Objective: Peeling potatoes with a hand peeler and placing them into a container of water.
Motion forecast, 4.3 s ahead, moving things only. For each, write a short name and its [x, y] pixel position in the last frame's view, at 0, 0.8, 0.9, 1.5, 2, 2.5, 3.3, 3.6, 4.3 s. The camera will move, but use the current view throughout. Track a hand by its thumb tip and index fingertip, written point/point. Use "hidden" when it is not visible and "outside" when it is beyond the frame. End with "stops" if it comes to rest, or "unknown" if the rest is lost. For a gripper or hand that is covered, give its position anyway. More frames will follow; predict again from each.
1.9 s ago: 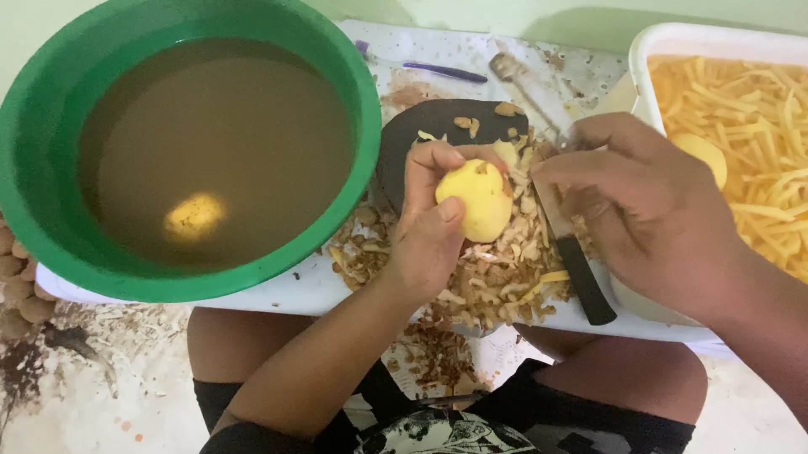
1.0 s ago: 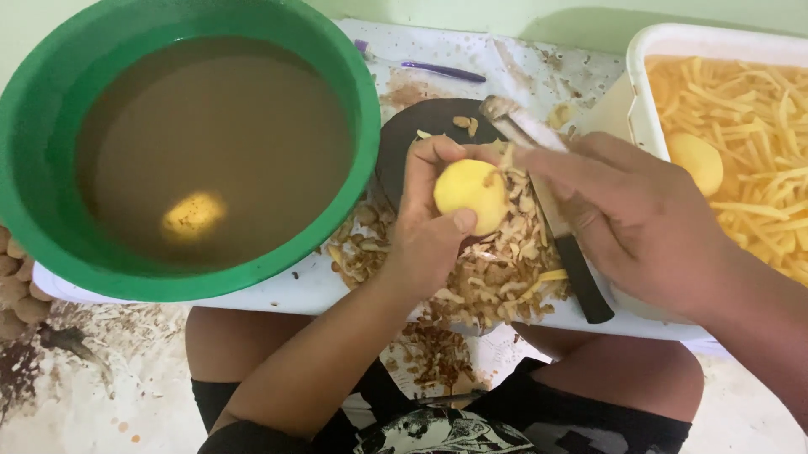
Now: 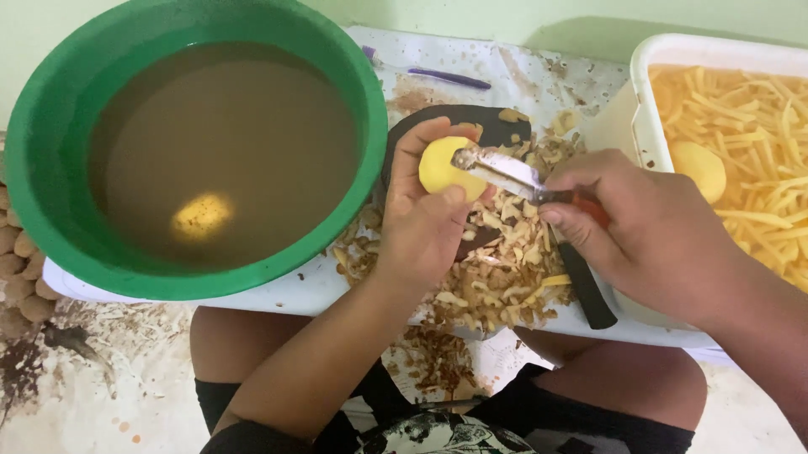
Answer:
metal peeler with orange handle: [528, 189] [524, 181] [530, 168] [530, 167] [512, 192] [501, 203] [501, 197] [521, 178] [530, 170]
round peeled yellow potato: [452, 170] [496, 212] [498, 207] [463, 178] [478, 206] [460, 172] [469, 182] [499, 218] [466, 184]
left hand: [464, 192]/[449, 129] [501, 250]/[482, 187] [511, 242]/[482, 185] [441, 163]/[433, 165] [458, 177]/[486, 151] [432, 156]/[453, 144] [443, 188]/[443, 151] [484, 227]/[483, 185] [448, 196]/[445, 150]
right hand: [555, 220]/[563, 182] [549, 217]/[560, 187] [557, 206]/[556, 152] [559, 205]/[555, 165] [533, 228]/[529, 187] [532, 233]/[532, 217] [535, 234]/[535, 216] [545, 216]/[552, 210] [573, 217]/[498, 205]

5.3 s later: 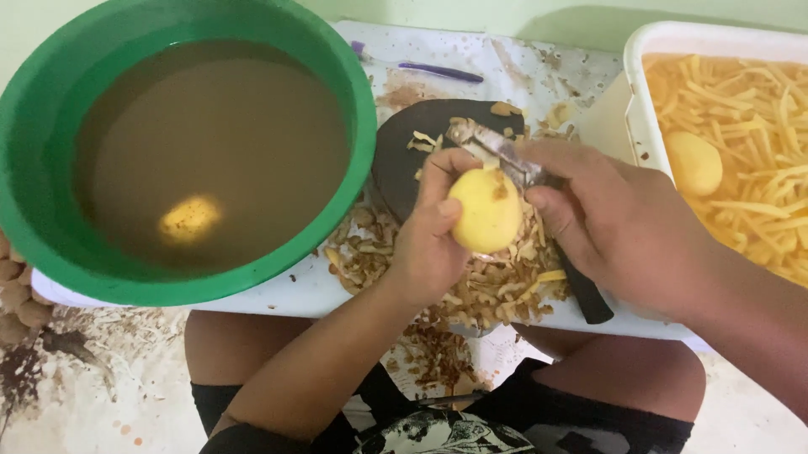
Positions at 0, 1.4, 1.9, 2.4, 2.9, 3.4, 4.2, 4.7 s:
metal peeler with orange handle: [518, 164] [518, 188] [511, 193] [530, 153] [512, 200] [520, 181] [517, 198] [536, 143]
round peeled yellow potato: [485, 211] [452, 178] [449, 176] [480, 203] [449, 183] [484, 222] [457, 194] [463, 195]
left hand: [458, 207]/[473, 171] [434, 191]/[437, 141] [429, 184]/[435, 138] [478, 240]/[465, 169] [434, 198]/[431, 151] [455, 257]/[464, 181] [444, 225]/[431, 152] [449, 222]/[446, 151]
right hand: [539, 204]/[529, 148] [536, 218]/[536, 192] [536, 228]/[535, 188] [552, 190]/[549, 133] [542, 236]/[544, 188] [546, 217]/[523, 163] [547, 233]/[538, 182] [569, 180]/[553, 162]

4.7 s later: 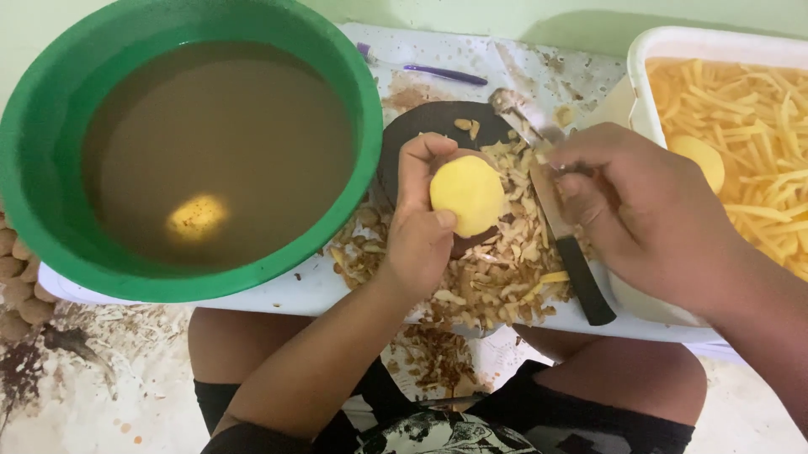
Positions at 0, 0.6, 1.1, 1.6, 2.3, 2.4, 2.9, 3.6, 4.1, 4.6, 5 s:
metal peeler with orange handle: [540, 145] [516, 146] [540, 144] [550, 129] [570, 123] [568, 135] [590, 122] [584, 136] [581, 126] [742, 36] outside
round peeled yellow potato: [467, 195] [461, 180] [476, 165] [460, 161] [455, 162] [455, 162] [463, 167] [481, 184] [482, 182] [522, 206] [564, 216]
left hand: [453, 222]/[451, 152] [470, 207]/[463, 146] [493, 187]/[460, 137] [484, 184]/[441, 132] [477, 184]/[435, 133] [478, 184]/[437, 132] [493, 195]/[448, 129] [508, 208]/[482, 149] [503, 212]/[484, 144] [533, 240]/[522, 174] [562, 247]/[572, 179]
right hand: [573, 182]/[556, 164] [566, 215]/[509, 159] [564, 209]/[519, 144] [574, 188]/[539, 165] [595, 186]/[550, 154] [591, 184]/[573, 121] [598, 192]/[552, 148] [583, 177]/[595, 108] [581, 167]/[612, 114] [733, 91]/[795, 26] outside

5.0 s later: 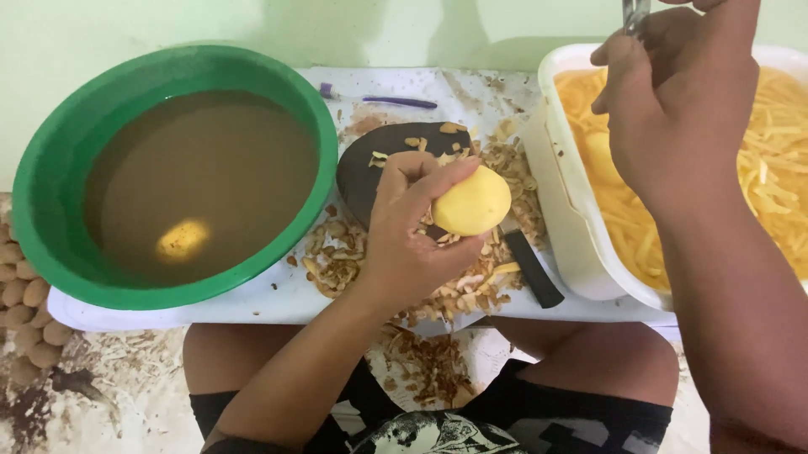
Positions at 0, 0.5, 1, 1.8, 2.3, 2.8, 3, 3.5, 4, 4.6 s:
metal peeler with orange handle: [635, 18] hidden hidden outside outside [655, 15] [634, 29] [619, 33] [594, 47] [491, 120]
round peeled yellow potato: [472, 201] hidden hidden hidden [595, 130] stops
yellow-brown potato with skin: [183, 240] [183, 240] [183, 240] [183, 240] [195, 233] [208, 226] [189, 198] [210, 135] [267, 74] [401, 117]
left hand: [482, 229]/[470, 169] [585, 118]/[636, 95] [591, 146]/[588, 147] [590, 140]/[597, 147] [465, 96]/[488, 72] [185, 242]/[205, 234] [198, 239]/[166, 221] [230, 171]/[214, 120] [289, 102]/[273, 36] [373, 90]/[416, 92]
right hand: [631, 49]/outside outside outside outside [739, 11]/outside [660, 38]/[691, 2] [642, 52]/[666, 14] [625, 61]/[647, 30] [592, 83]/[608, 65] [504, 148]/[514, 134]

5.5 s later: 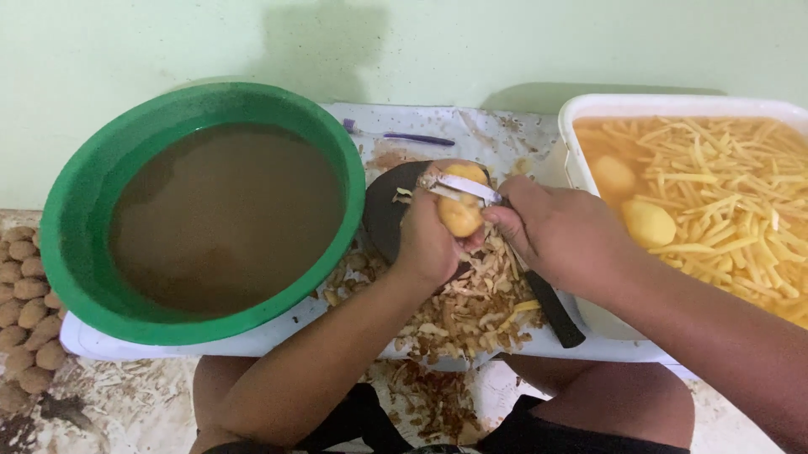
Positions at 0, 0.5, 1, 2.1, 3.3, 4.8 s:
metal peeler with orange handle: [480, 192] [478, 192] [475, 187] [491, 157] [489, 153] [490, 168]
yellow-brown potato with skin: [461, 201] [462, 204] [460, 199] [455, 180] [481, 199] [480, 182]
left hand: [438, 173]/[471, 177] [439, 181]/[468, 167] [408, 182]/[438, 153] [425, 155]/[440, 157] [449, 192]/[470, 176] [451, 185]/[457, 159]
right hand: [494, 206]/[512, 204] [492, 205]/[503, 208] [493, 200]/[503, 214] [508, 189]/[514, 137] [507, 188]/[505, 167] [510, 196]/[513, 133]

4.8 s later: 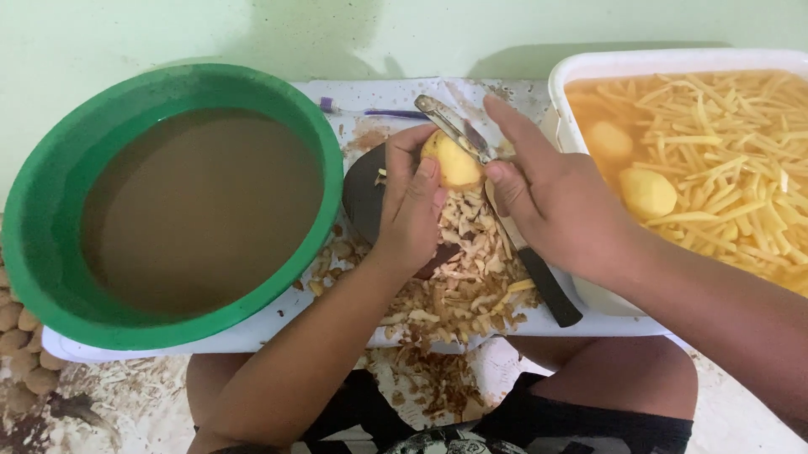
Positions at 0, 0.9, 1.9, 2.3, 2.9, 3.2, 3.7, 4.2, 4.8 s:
metal peeler with orange handle: [472, 143] [483, 130] [507, 99] [498, 129] [489, 134] [462, 169] [473, 133] [495, 130] [466, 174]
yellow-brown potato with skin: [452, 159] [455, 143] [454, 140] [432, 135] [423, 151] [421, 145] [464, 176] [417, 145] [420, 150]
left hand: [429, 164]/[437, 135] [463, 169]/[442, 117] [461, 162]/[440, 116] [424, 133]/[425, 106] [412, 135]/[419, 129] [385, 122]/[444, 128] [435, 167]/[462, 151] [468, 164]/[424, 123] [387, 126]/[425, 124]
right hand: [494, 172]/[495, 101] [502, 168]/[509, 95] [523, 161]/[478, 122] [507, 159]/[519, 95] [500, 166]/[516, 130] [487, 192]/[497, 177] [496, 163]/[509, 152] [511, 160]/[518, 131] [484, 199]/[493, 166]

